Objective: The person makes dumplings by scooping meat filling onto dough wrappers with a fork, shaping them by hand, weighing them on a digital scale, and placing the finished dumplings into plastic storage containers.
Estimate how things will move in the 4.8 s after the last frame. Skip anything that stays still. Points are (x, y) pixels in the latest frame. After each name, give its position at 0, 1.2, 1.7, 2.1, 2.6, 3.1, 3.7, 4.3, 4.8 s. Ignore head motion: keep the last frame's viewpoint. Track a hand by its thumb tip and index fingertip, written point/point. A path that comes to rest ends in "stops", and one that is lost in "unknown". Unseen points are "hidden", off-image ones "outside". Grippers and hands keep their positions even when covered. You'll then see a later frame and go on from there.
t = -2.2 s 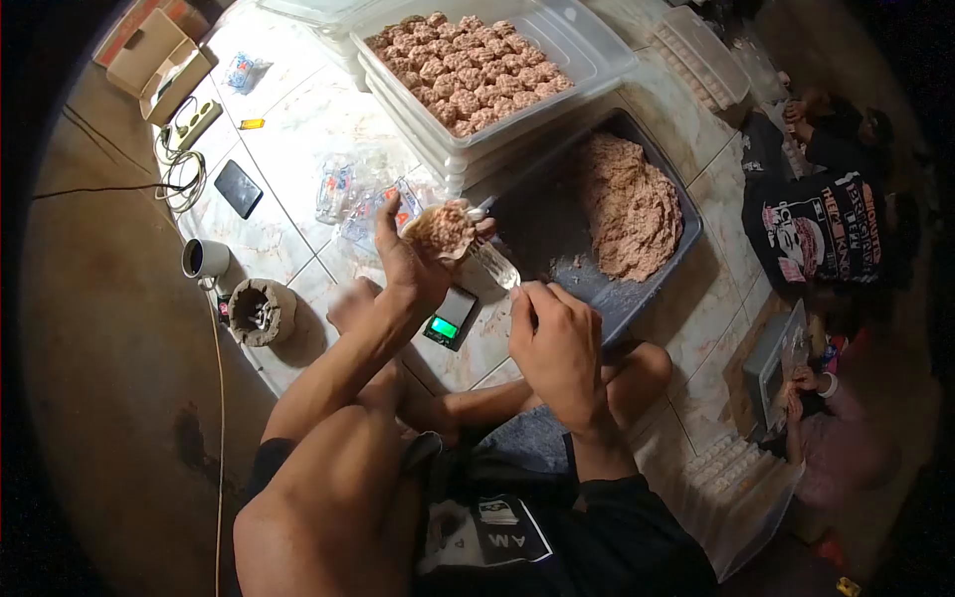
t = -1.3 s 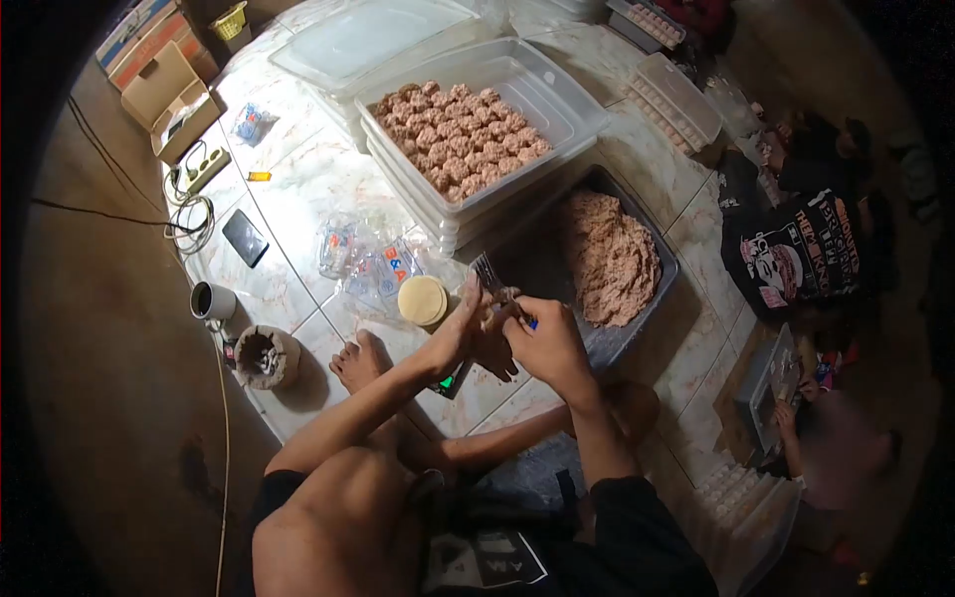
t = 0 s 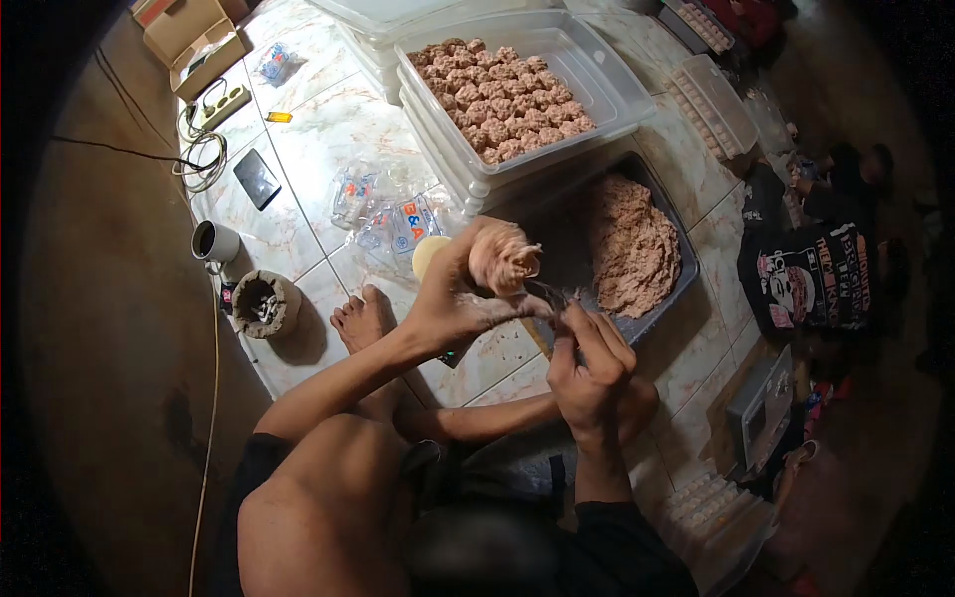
metal fork with blue handle: (558, 303) (581, 310) (567, 316) (619, 273) (647, 310) (568, 329) (533, 329) (584, 299) (602, 295)
meat dumpling in round wrapper: (503, 258) (497, 257) (508, 283) (503, 276) (499, 293) (514, 289) (513, 285) (478, 277) (495, 293)
left hand: (537, 305)/(521, 236) (531, 296)/(507, 264) (522, 283)/(497, 278) (531, 304)/(504, 286) (536, 326)/(510, 315) (507, 299)/(497, 288) (517, 281)/(508, 267) (527, 277)/(512, 256) (533, 336)/(524, 312)
right hand: (572, 324)/(568, 303) (590, 323)/(591, 322) (569, 319)/(563, 328) (631, 283)/(628, 287) (654, 310)/(653, 315) (576, 341)/(588, 343) (554, 338)/(562, 339) (593, 315)/(598, 321) (615, 303)/(620, 305)

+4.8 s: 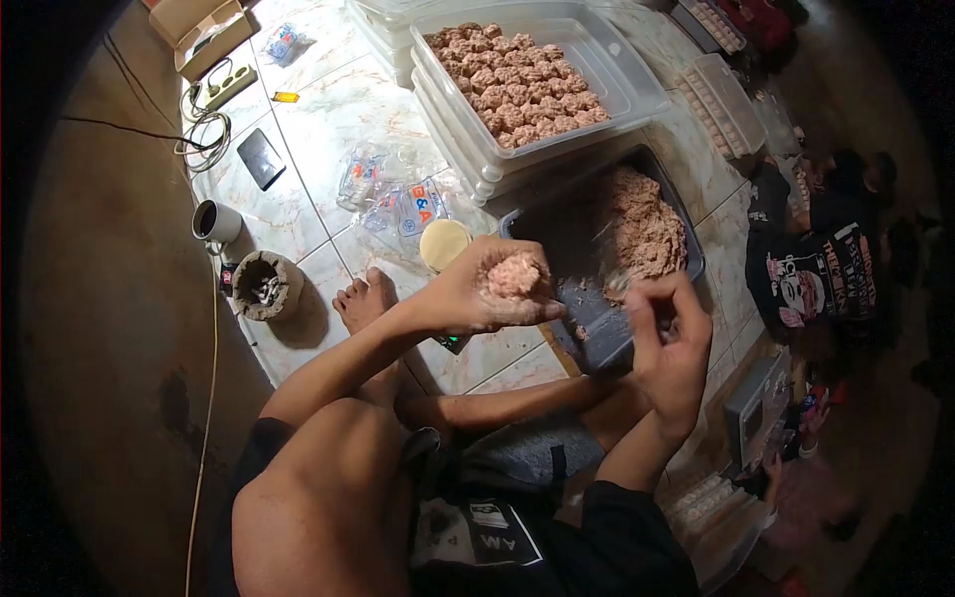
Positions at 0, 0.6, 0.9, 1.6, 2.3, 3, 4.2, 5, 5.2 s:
metal fork with blue handle: (619, 284) (568, 323) (550, 325) (599, 311) (640, 304) (602, 316) (526, 381) (511, 354) (514, 397)
meat dumpling in round wrapper: (510, 278) (524, 297) (521, 292) (506, 285) (464, 316) hidden hidden (437, 285) (437, 285)
left hand: (549, 322)/(539, 298) (537, 302)/(537, 280) (526, 314)/(537, 289) (548, 302)/(515, 285) (465, 333)/(475, 308) (508, 316)/(507, 219) (491, 413)/(577, 296) (483, 428)/(583, 332) (468, 422)/(581, 314)
right hand: (633, 291)/(637, 294) (585, 332)/(592, 331) (567, 339)/(576, 340) (614, 318)/(621, 319) (649, 318)/(656, 319) (607, 327)/(615, 310) (545, 382)/(543, 376) (538, 373)/(537, 364) (538, 400)/(542, 392)

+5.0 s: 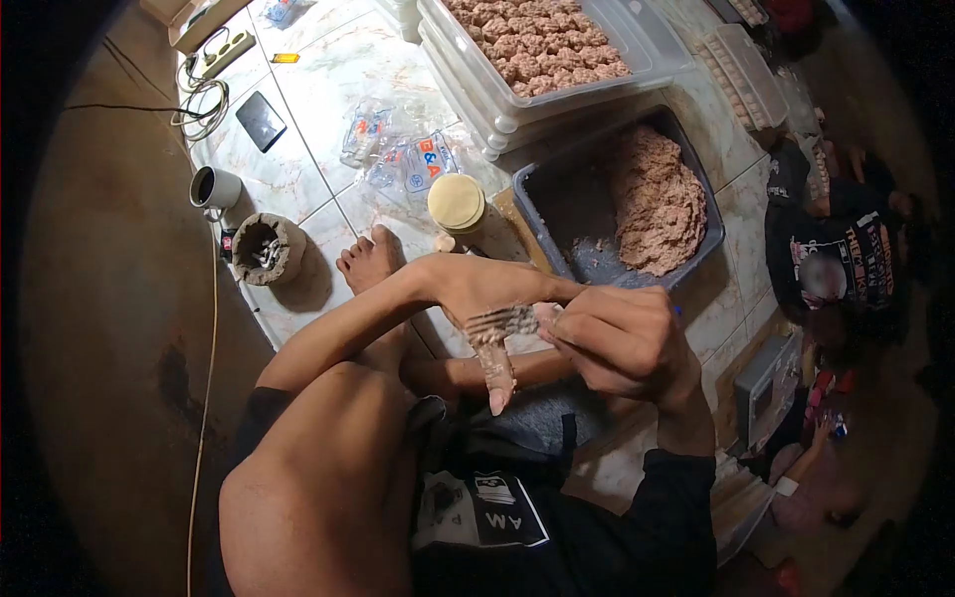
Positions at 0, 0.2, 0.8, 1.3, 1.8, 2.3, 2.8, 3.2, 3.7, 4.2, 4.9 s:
metal fork with blue handle: (527, 318) (528, 366) (566, 326) (634, 288) (661, 267) (699, 292) (668, 300) (646, 303) (601, 257) (597, 262) (597, 253)
meat dumpling in round wrapper: (445, 242) (445, 242) (448, 246) (449, 248) (440, 243) (465, 269) stops
meat dumpling in round wrapper: hidden hidden hidden hidden hidden hidden (461, 197) (465, 196) (519, 179) (502, 217) (472, 219)
left hand: (493, 399)/(604, 296) (477, 391)/(602, 276) (531, 227)/(526, 155) (430, 265)/(460, 243) (425, 264)/(440, 243) (464, 280)/(465, 268) (457, 228)/(450, 206) (465, 217)/(466, 206) (485, 126)/(537, 151) (529, 218)/(524, 217) (466, 181)/(489, 189)
right hand: (556, 340)/(555, 330) (555, 370)/(560, 362) (578, 341)/(585, 329) (639, 301)/(647, 290) (670, 279)/(674, 268) (685, 276)/(684, 280) (642, 266)/(639, 273) (619, 282)/(617, 287) (615, 270)/(613, 247) (618, 278)/(623, 272) (598, 253)/(597, 250)

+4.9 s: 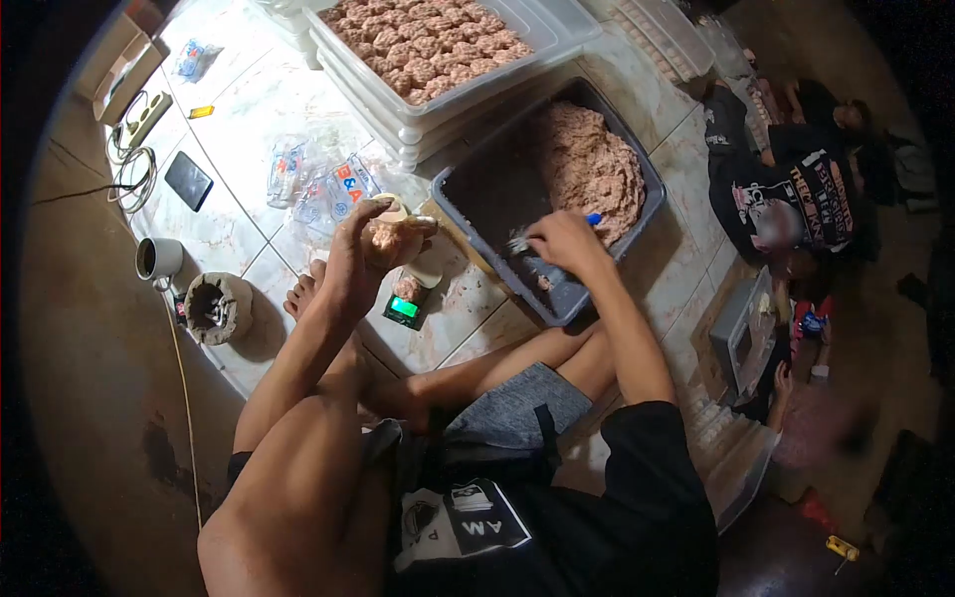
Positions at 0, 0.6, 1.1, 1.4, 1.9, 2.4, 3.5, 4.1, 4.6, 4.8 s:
metal fork with blue handle: (534, 240) (519, 225) (559, 273) (557, 233) (543, 235) (507, 212) (432, 252) (462, 237) (490, 231) (471, 265)
meat dumpling in round wrapper: (392, 239) (420, 237) (397, 242) (398, 242) (401, 242) (400, 227) (382, 221) (439, 278) (400, 230) (422, 248)
left hand: (378, 203)/(405, 204) (390, 190)/(442, 208) (367, 195)/(412, 201) (372, 198)/(415, 203) (380, 201)/(420, 208) (361, 193)/(413, 194) (318, 185)/(393, 176) (376, 191)/(467, 209) (443, 245)/(423, 217) (455, 269)/(444, 238)
right hand: (535, 241)/(534, 237) (537, 229)/(536, 215) (561, 274)/(556, 268) (570, 235)/(567, 226) (548, 237)/(546, 232) (520, 224)/(515, 208) (449, 266)/(450, 260) (447, 243)/(454, 242) (486, 247)/(477, 243) (463, 279)/(459, 273)

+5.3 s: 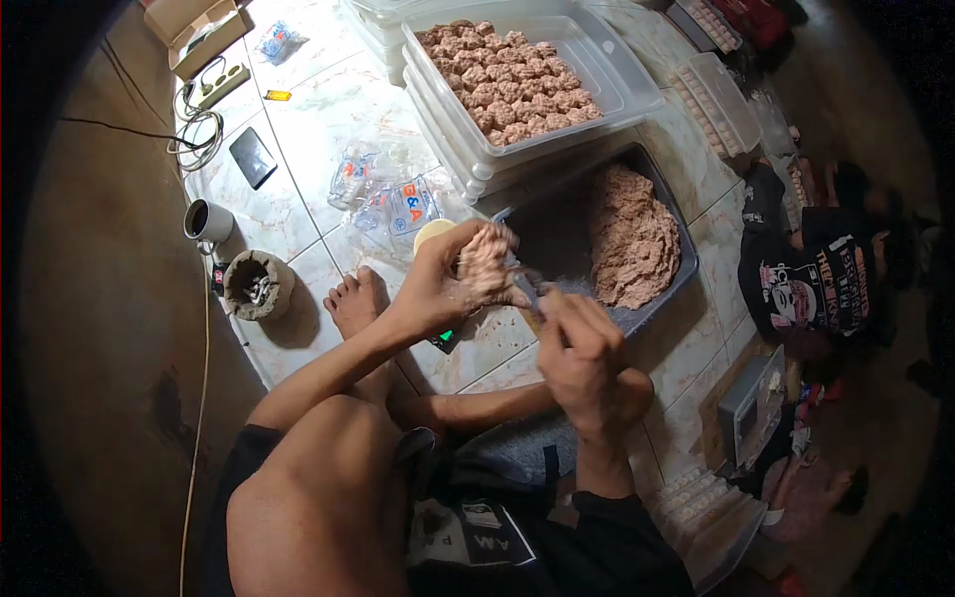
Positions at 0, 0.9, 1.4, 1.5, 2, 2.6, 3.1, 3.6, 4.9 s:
metal fork with blue handle: (527, 290) (532, 330) (540, 313) (593, 283) (529, 300) (534, 313) (519, 301) (524, 297) (533, 282)
meat dumpling in round wrapper: (485, 261) (488, 281) (476, 266) (479, 256) (480, 302) (484, 295) (481, 271) (486, 271) (483, 257)
left hand: (526, 297)/(504, 257) (526, 308)/(503, 278) (518, 307)/(492, 275) (523, 296)/(499, 271) (506, 339)/(506, 319) (503, 319)/(498, 303) (502, 302)/(496, 280) (501, 293)/(498, 270) (504, 285)/(501, 256)
right hand: (551, 306)/(548, 299) (541, 327)/(541, 324) (553, 324)/(553, 321) (602, 301)/(601, 299) (571, 329)/(544, 296) (577, 342)/(550, 315) (560, 329)/(530, 302) (561, 331)/(544, 307) (551, 326)/(544, 299)

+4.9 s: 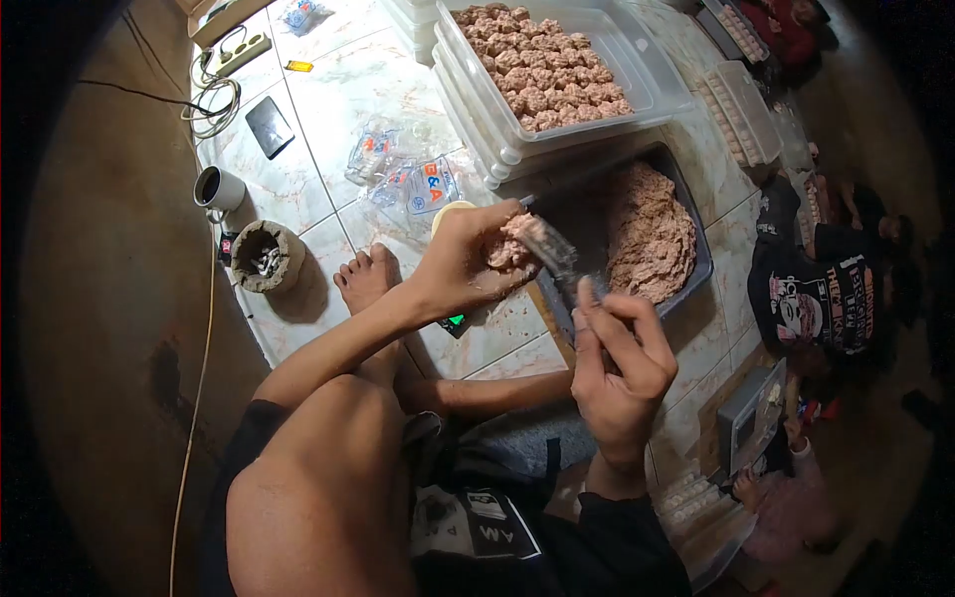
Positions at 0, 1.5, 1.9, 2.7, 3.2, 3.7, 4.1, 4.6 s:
metal fork with blue handle: (567, 272) (625, 277) (594, 288) (580, 285) (571, 283) stops
meat dumpling in round wrapper: hidden (454, 293) (454, 293) (454, 293) (454, 295) (605, 161) (567, 1) (522, 6)
meat dumpling in round wrapper: (512, 242) (453, 197) (464, 272) (376, 194) (415, 220) (422, 238) (412, 221) (437, 212)
left hand: (531, 273)/(530, 243) (524, 221)/(500, 218) (515, 268)/(468, 275) (453, 199)/(423, 185) (475, 225)/(448, 224) (474, 227)/(444, 242) (462, 206)/(432, 222) (485, 215)/(459, 194)
right hand: (576, 318)/(574, 290) (622, 321)/(626, 300) (600, 288)/(605, 277) (514, 275)/(520, 275) (442, 313)/(459, 282) (591, 160)/(597, 120) outside outside

